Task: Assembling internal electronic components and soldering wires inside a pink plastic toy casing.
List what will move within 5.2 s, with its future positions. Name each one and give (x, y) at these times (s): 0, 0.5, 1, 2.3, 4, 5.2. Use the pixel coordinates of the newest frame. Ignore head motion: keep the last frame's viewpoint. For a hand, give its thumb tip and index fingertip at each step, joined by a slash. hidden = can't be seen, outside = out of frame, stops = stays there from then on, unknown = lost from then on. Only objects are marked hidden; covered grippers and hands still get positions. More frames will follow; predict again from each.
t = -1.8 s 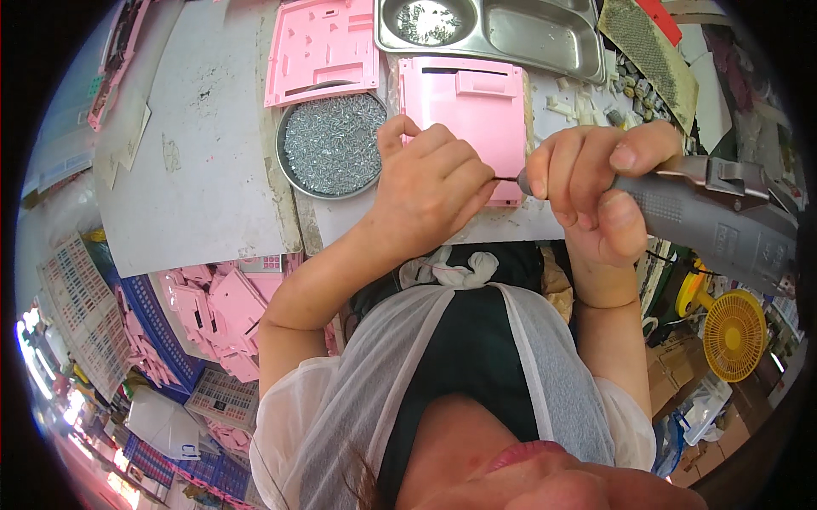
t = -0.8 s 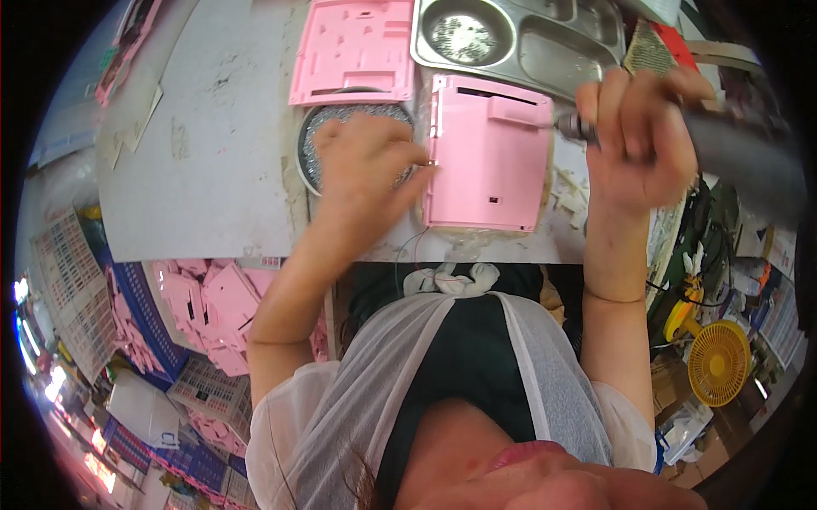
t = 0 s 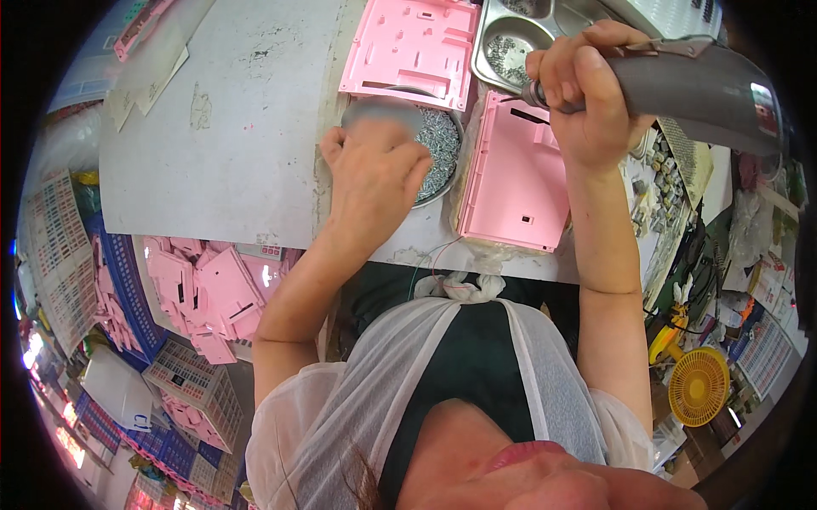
gray electric screwdriver: (664, 87) (645, 75) (641, 75) (644, 140) (603, 269) (739, 247)
left hand: (426, 163)/(421, 158) (470, 148)/(462, 144) (476, 154)/(468, 146) (453, 153)/(448, 141) (401, 191)/(416, 155) (210, 76)/(176, 70)
right hand: (585, 58)/(592, 24) (552, 53)/(559, 24) (552, 57)/(559, 26) (538, 125)/(545, 96) (485, 254)/(507, 233) (716, 285)/(727, 211)

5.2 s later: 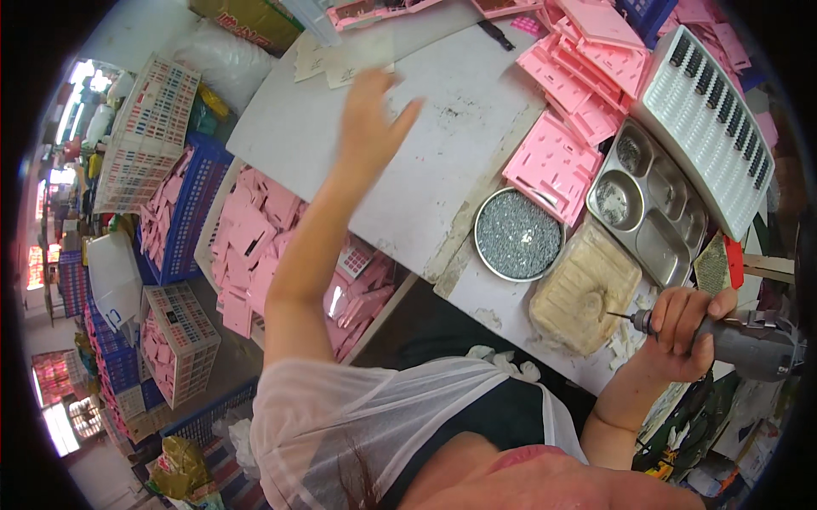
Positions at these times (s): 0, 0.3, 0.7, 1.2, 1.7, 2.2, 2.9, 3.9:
gray electric screwdriver: (728, 342) (714, 326) (703, 262) stops
open pink toy casing with circuit board: hidden outside (521, 28) (604, 309) (588, 287) (589, 286) (584, 284) (590, 289)
left hand: (415, 103)/(396, 79) outside (461, 60)/(449, 15) (541, 312)/(574, 306) (532, 316)/(543, 313) (547, 362)/(564, 358) (501, 337)/(501, 330) (529, 326)/(536, 318)
right hand: (705, 345)/(716, 303) (699, 319)/(738, 263) (632, 245)/(576, 242) (637, 308)/(645, 279) (612, 309)/(645, 281) (573, 367)/(590, 332) (530, 324)/(540, 313) (677, 62)/(682, 60)

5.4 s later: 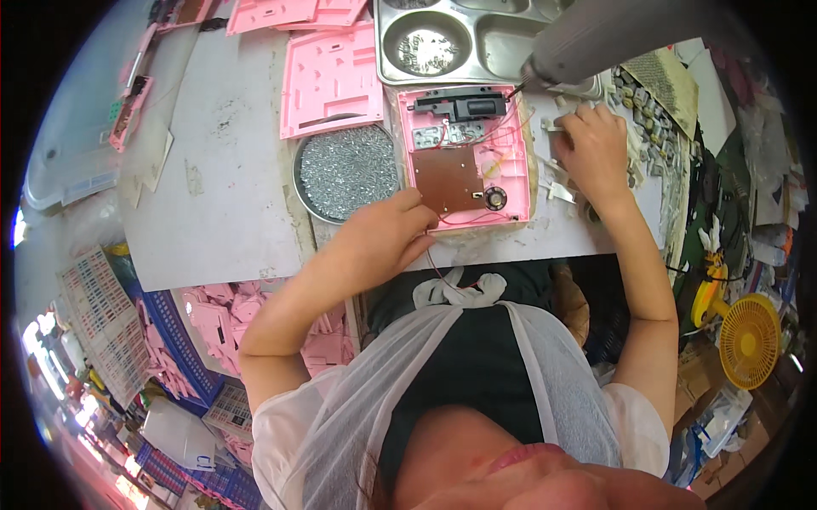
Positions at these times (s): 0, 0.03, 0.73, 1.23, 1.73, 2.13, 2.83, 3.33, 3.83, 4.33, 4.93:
white plastic latch: hidden hidden (569, 127) (443, 10) (442, 28) (461, 23) (542, 201) (526, 211) (569, 205) (517, 168) (503, 168)
small metal spring: hidden hidden hidden (434, 13) (428, 26) (418, 23) (485, 190) (490, 201) hidden hidden hidden
left hand: (427, 236)/(429, 224) (426, 230)/(428, 220) (430, 36)/(419, 23) (433, 29)/(432, 24) (423, 23)/(421, 28) (419, 30)/(419, 15) (468, 193)/(481, 185) (478, 203)/(486, 200) (498, 176)/(487, 174) (470, 197)/(473, 193) (480, 207)/(476, 161)
right hand: (564, 137)/(562, 121) (565, 135)/(562, 120) (556, 127)/(560, 117) (434, 8)/(435, 22) (437, 30)/(440, 30) (437, 26)/(440, 15) (538, 213)/(537, 181) (523, 225)/(514, 199) (582, 224)/(550, 186) (532, 181)/(528, 154) (514, 181)/(507, 158)

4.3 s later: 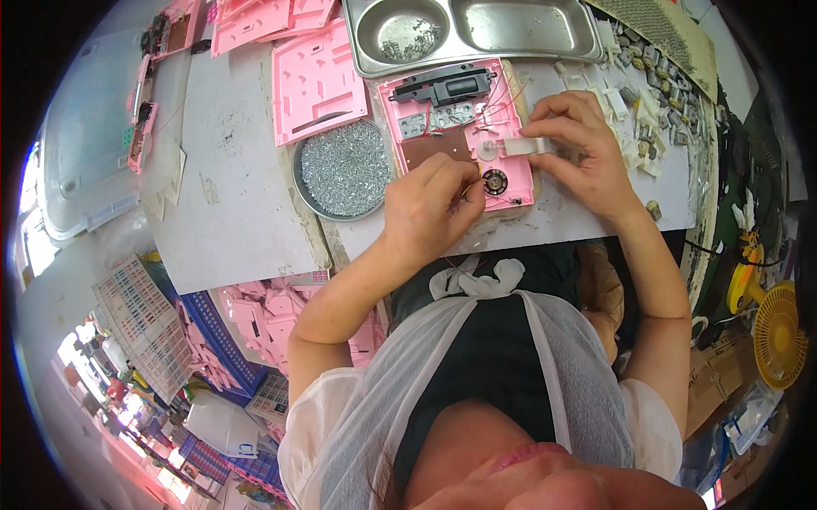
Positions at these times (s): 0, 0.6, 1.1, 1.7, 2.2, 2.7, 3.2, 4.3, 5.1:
white plastic latch: (521, 147) (504, 149) stops
small silver motor: hidden hidden hidden hidden (582, 110) (579, 147) (639, 142) (611, 182) (547, 208)
left hand: (472, 181)/(473, 177) (483, 191)/(470, 144) (476, 180)/(455, 137) (476, 193)/(484, 148) (522, 152)/(511, 111) (563, 177)/(575, 159) outside (480, 199)/(488, 190) (523, 224)/(516, 188)
right hand: (538, 159)/(529, 130) (519, 161)/(507, 137) (521, 162)/(515, 148) (556, 146)/(543, 124) (583, 127)/(587, 103) (582, 170)/(564, 127) (631, 163)/(626, 117) (619, 201)/(613, 174) (551, 229)/(537, 181)

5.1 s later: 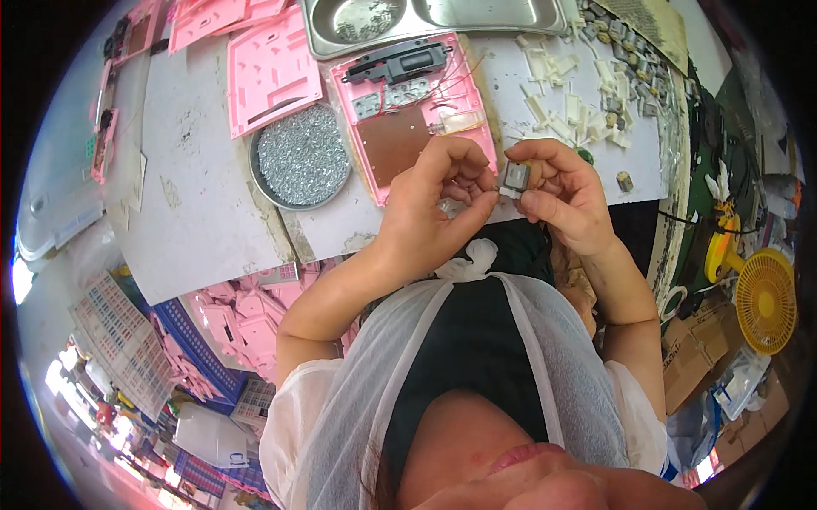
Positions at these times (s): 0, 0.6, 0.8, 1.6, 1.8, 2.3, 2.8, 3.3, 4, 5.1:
small silver motor: (514, 180) (503, 185) (498, 199) (489, 171) (496, 160) (476, 92) (454, 85) hidden hidden (457, 85)
left hand: (489, 198)/(480, 161) (472, 190)/(472, 182) (467, 199)/(465, 186) (437, 172)/(436, 154) (438, 99)/(431, 88) (398, 106)/(391, 100) (411, 101)/(403, 90) (401, 103)/(399, 84) (413, 109)/(402, 95) (449, 122)/(451, 112)
right hand: (519, 202)/(502, 153) (501, 208)/(497, 158) (491, 215)/(496, 185) (492, 186)/(496, 166) (497, 174)/(499, 152) (486, 101)/(483, 76) (464, 89)/(458, 69) (421, 103)/(416, 85) (437, 110)/(433, 95) (559, 122)/(562, 108)

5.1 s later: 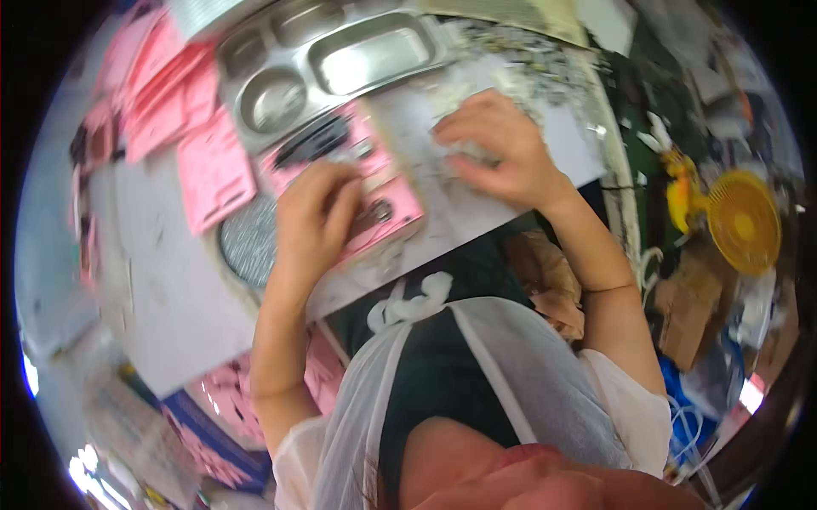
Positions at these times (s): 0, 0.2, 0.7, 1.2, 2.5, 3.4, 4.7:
black-handled soldering iron: hidden (653, 114) (650, 121) (476, 174) (485, 160) (459, 174) (499, 157)
left hand: (367, 181)/(367, 172) (370, 184)/(369, 178) (362, 164)/(354, 159) (370, 159)/(364, 152) (372, 156)/(364, 153) (368, 152)/(359, 157) (329, 192)/(311, 192)
right hand: (466, 148)/(462, 134) (657, 116)/(668, 116) (655, 133)/(653, 125) (455, 184)/(459, 155) (467, 167)/(475, 141) (442, 177)/(441, 153) (477, 164)/(484, 137)

